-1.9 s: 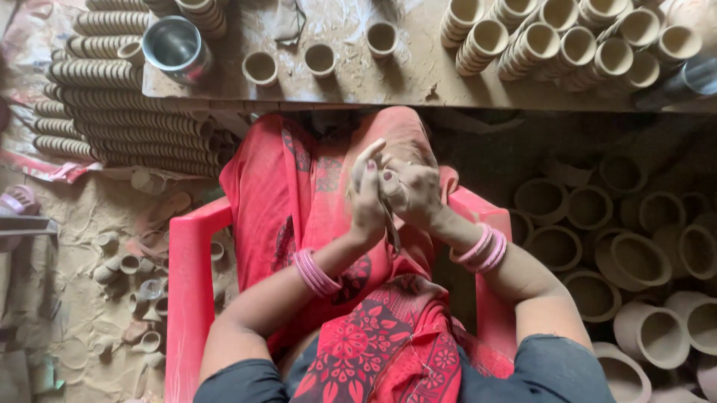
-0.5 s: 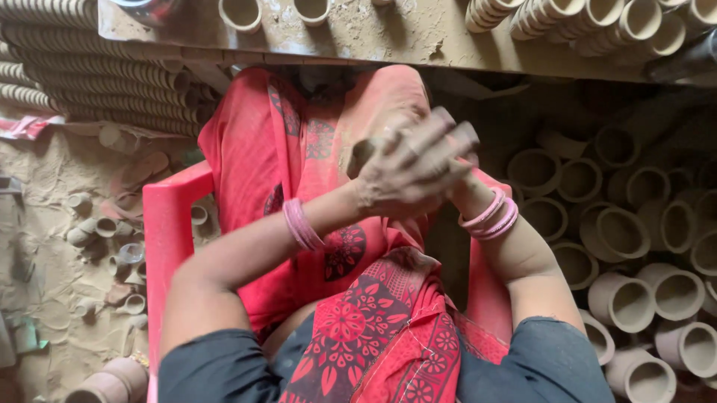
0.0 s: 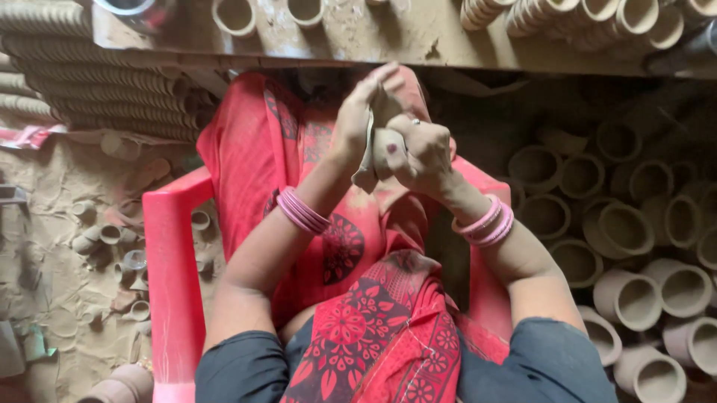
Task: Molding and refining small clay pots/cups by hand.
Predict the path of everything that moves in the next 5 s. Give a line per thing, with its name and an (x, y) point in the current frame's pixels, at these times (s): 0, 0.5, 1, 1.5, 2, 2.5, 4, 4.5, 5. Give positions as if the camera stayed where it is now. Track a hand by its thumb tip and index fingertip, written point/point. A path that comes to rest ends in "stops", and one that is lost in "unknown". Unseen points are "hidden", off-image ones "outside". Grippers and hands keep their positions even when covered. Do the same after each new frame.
small clay cup: (388, 152) (429, 115) (419, 122) (423, 110) (406, 102) (417, 123) (415, 123) (404, 123) (407, 134)
grey piece of sandpaper: (365, 157) (354, 137) (370, 105) (391, 172) (384, 121) (359, 77) (386, 139) (392, 155) (338, 102)
left hand: (373, 80)/(393, 64) (326, 94)/(349, 89) (410, 137)/(423, 107) (415, 118)/(414, 115) (418, 141)/(421, 117) (397, 136)/(418, 118) (428, 168)/(422, 135) (410, 145)/(416, 126) (380, 155)/(404, 140)
right hand: (395, 124)/(391, 119) (449, 85)/(411, 113) (415, 111)/(412, 106) (436, 93)/(420, 89) (411, 102)/(407, 100) (430, 90)/(407, 107) (431, 97)/(409, 108) (416, 105)/(401, 108) (413, 102)/(391, 118)

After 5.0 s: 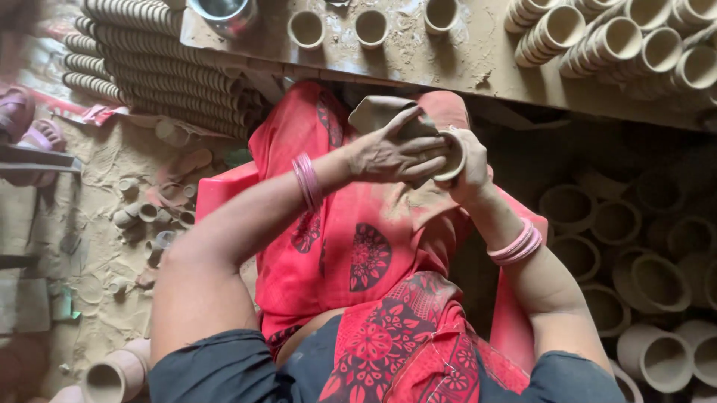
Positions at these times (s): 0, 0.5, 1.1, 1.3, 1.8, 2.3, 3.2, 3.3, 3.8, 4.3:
small clay cup: (449, 157) (459, 159) (448, 141) (461, 148) (496, 145) (462, 153) (461, 143) (461, 142) (461, 135) (424, 127)
grey piece of sandpaper: (387, 119) (437, 181) (392, 88) (414, 131) (384, 119) (440, 151) (410, 173) (424, 192) (391, 151) (405, 165)
left hand: (420, 174)/(446, 162) (469, 185)/(469, 156) (420, 155)/(447, 150) (444, 176)/(467, 157) (384, 113)/(392, 93) (455, 178)/(480, 139) (471, 169)/(484, 140) (437, 123)/(444, 96) (376, 115)/(395, 101) (390, 107)/(417, 91)
right hand: (459, 127)/(436, 139) (463, 146)/(456, 143) (478, 133)/(453, 141) (484, 121)/(458, 131) (514, 120)/(477, 129) (480, 121)/(450, 130) (429, 158)/(424, 158) (429, 160)/(422, 160) (484, 135)/(461, 118) (449, 130)/(442, 126)

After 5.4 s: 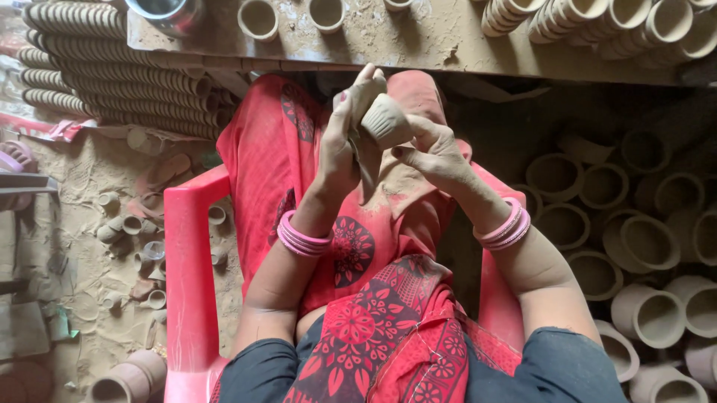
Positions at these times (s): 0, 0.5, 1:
small clay cup: (387, 122) (389, 123) (403, 109)
grey piece of sandpaper: (363, 129) (353, 119) (354, 115)
left hand: (340, 94)/(366, 68) (334, 94)/(356, 64) (402, 132)/(395, 90)
right hand: (394, 148)/(387, 125) (398, 150)/(391, 128) (405, 132)/(398, 115)

